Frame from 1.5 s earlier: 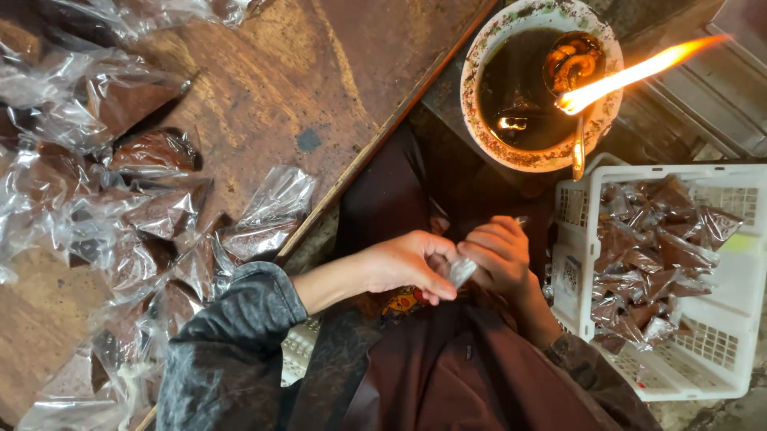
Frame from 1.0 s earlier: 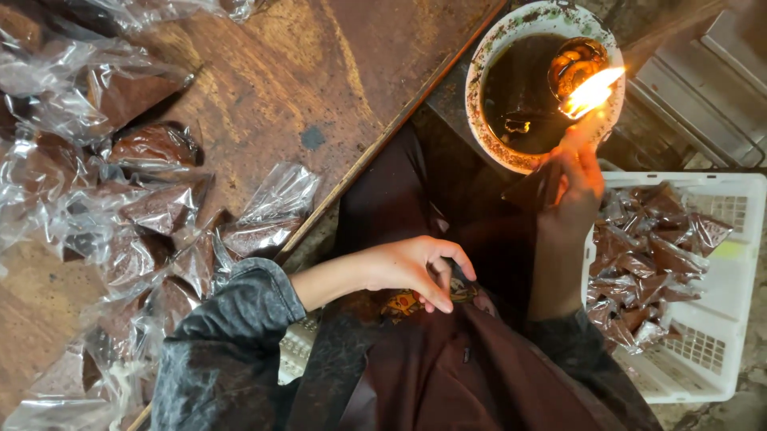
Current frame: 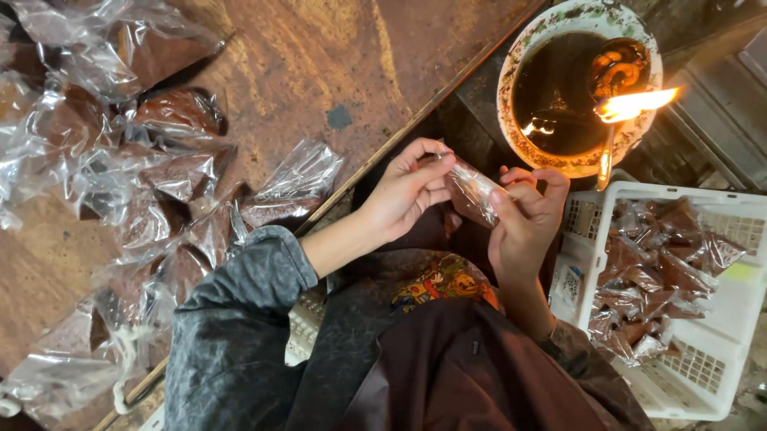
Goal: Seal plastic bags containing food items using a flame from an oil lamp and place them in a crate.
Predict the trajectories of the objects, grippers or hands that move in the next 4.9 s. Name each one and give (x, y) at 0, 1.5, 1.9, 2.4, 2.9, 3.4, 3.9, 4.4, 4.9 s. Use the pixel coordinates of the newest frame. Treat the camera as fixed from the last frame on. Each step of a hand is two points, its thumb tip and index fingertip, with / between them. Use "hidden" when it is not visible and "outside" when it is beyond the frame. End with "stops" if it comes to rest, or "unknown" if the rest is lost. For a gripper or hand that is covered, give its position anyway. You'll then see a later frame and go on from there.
clear bag with brown cake wedge: hidden hidden (466, 170) (475, 185) (498, 183) (501, 205) (532, 228) (509, 212) (526, 213)
left hand: (452, 157)/(451, 150) outside (467, 159)/(483, 138) (475, 156)/(446, 168) (480, 192)/(458, 169) (472, 176)/(433, 185) (457, 279)/(476, 258) (486, 227)/(481, 198) (476, 221)/(469, 209)
right hand: (489, 193)/(522, 181) (519, 229)/(528, 201) (458, 191)/(474, 166) (507, 197)/(505, 196) (558, 191)/(539, 203) (535, 228)/(551, 233) (586, 202)/(609, 214) (555, 210)/(577, 228) (564, 229)/(584, 242)

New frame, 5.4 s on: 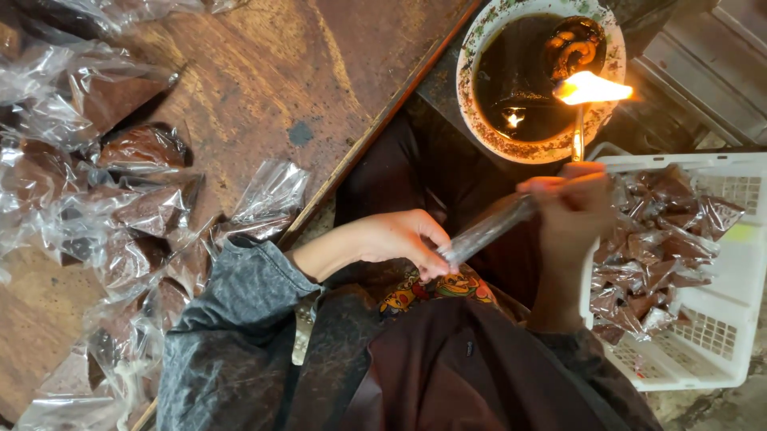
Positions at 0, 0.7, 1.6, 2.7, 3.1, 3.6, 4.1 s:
clear bag with brown cake wedge: (491, 225) (537, 163) (449, 187) hidden hidden hidden hidden
clear bag with brown cake wedge: (264, 206) (264, 206) (264, 206) (268, 201) (265, 153) (414, 194) (442, 205)
left hand: (446, 271)/(451, 269) (459, 267)/(480, 218) (439, 171)/(446, 173) (276, 210)/(253, 184) (244, 124)/(246, 119) (389, 195)/(412, 151) (421, 204)/(418, 178)
right hand: (530, 179)/(556, 191) (562, 135)/(565, 139) (477, 193)/(517, 174) (680, 224)/(726, 216) (544, 191)/(551, 173) (421, 219)/(441, 184) (458, 219)/(475, 204)

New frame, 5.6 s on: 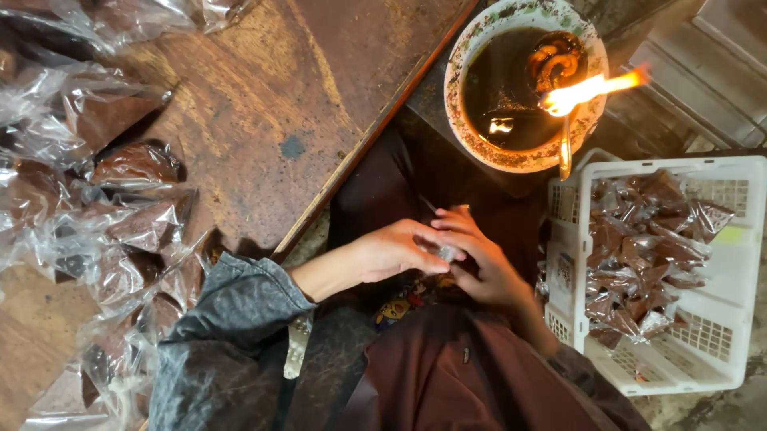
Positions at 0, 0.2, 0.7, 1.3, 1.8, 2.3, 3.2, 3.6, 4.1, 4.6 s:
clear bag with brown cake wedge: (443, 243) (459, 245) (533, 161) (504, 179) (703, 243) hidden hidden hidden hidden hidden
clear bag with brown cake wedge: hidden hidden hidden hidden hidden outside (574, 256) (585, 264) (529, 235) (480, 246)
left hand: (449, 275)/(458, 259) (449, 276)/(475, 236) (459, 257)/(476, 248) (470, 147)/(488, 140) (503, 20)/outside outside (603, 219)/(589, 232) (584, 275)/(582, 260) (547, 288)/(525, 194) (483, 281)/(472, 239)
right hand: (447, 244)/(444, 227) (467, 227)/(467, 210) (556, 131)/(558, 134) (526, 182)/(541, 208) (685, 302)/(654, 232) (556, 264)/(565, 252) (570, 277)/(579, 237) (601, 251)/(614, 215) (517, 280)/(515, 247) (498, 277)/(500, 275)

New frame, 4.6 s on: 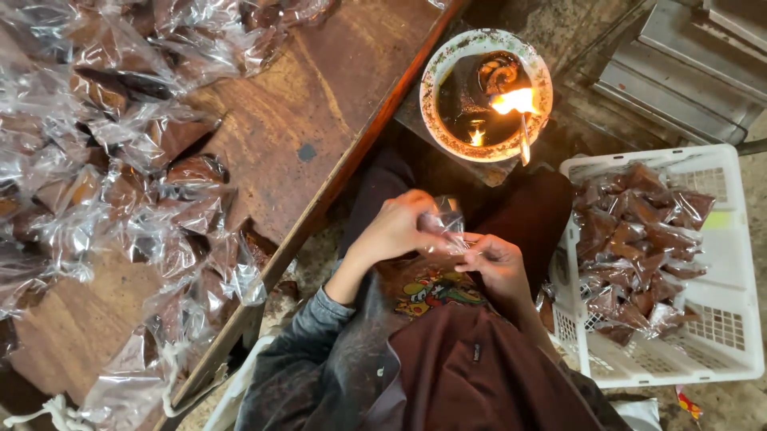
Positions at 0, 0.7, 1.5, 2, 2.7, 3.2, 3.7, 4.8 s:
clear bag with brown cake wedge: (443, 227) (472, 205) (465, 201) (498, 119) (471, 162) hidden hidden hidden
clear bag with brown cake wedge: hidden hidden hidden hidden (251, 16) (259, 22) (445, 132) (475, 132)
left hand: (443, 252)/(434, 220) (448, 210)/(435, 205) (455, 239)/(458, 236) (447, 106)/(491, 122) (463, 130)/(473, 132) (266, 39)/(256, 16) (447, 155)/(399, 79) (438, 130)/(431, 137)
right hand: (464, 256)/(467, 255) (482, 233)/(532, 167) (474, 162)/(480, 169) (492, 139)/(495, 145) (475, 154)/(479, 170) (599, 224)/(574, 192) (449, 160)/(458, 129) (499, 160)/(512, 162)

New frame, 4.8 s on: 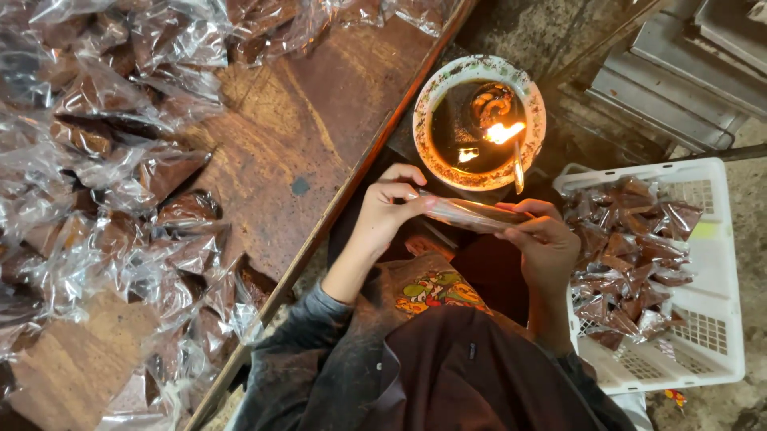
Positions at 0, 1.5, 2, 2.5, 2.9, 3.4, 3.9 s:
heap of bagged brown cake wedges: (126, 215) (126, 215) (126, 215) (125, 189) (253, 130) (187, 104) (167, 30)
left hand: (436, 203)/(429, 209) (474, 205)/(472, 184) (198, 210)/(166, 189) (97, 193)/(74, 198) (233, 101)/(186, 73) outside (138, 27)/(93, 5)
right hand: (497, 230)/(511, 231) (488, 208)/(496, 222) (576, 266)/(561, 243) (556, 256)/(539, 244) (531, 253)/(519, 244) (534, 276)/(525, 264) (527, 291)/(520, 279)

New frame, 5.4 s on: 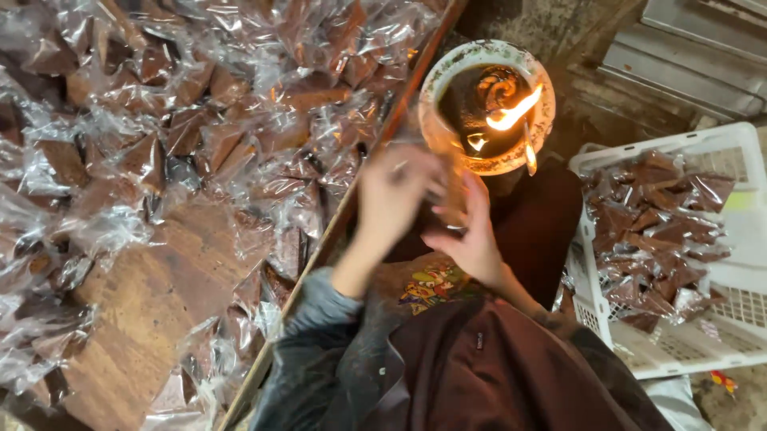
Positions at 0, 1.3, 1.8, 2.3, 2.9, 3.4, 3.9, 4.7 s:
clear bag with brown cake wedge: (451, 189) (483, 227) (472, 235) (497, 174) (554, 202) hidden hidden hidden
clear bag with brown cake wedge: (282, 134) (282, 134) (282, 134) (282, 134) (282, 134) (286, 131) (270, 147) (440, 193)
left hand: (431, 155)/(431, 160) (448, 228)/(429, 233) (479, 242)/(486, 236) (475, 235)/(497, 240) (492, 206)/(488, 164) (319, 149)/(276, 124) (299, 149)/(290, 150) (462, 213)/(457, 183)
right hand: (431, 233)/(471, 176) (517, 215)/(527, 227) (474, 250)/(470, 221) (504, 150)/(502, 155) (589, 211)/(556, 201) (505, 207)/(490, 197) (420, 233)/(415, 220) (438, 237)/(456, 204)

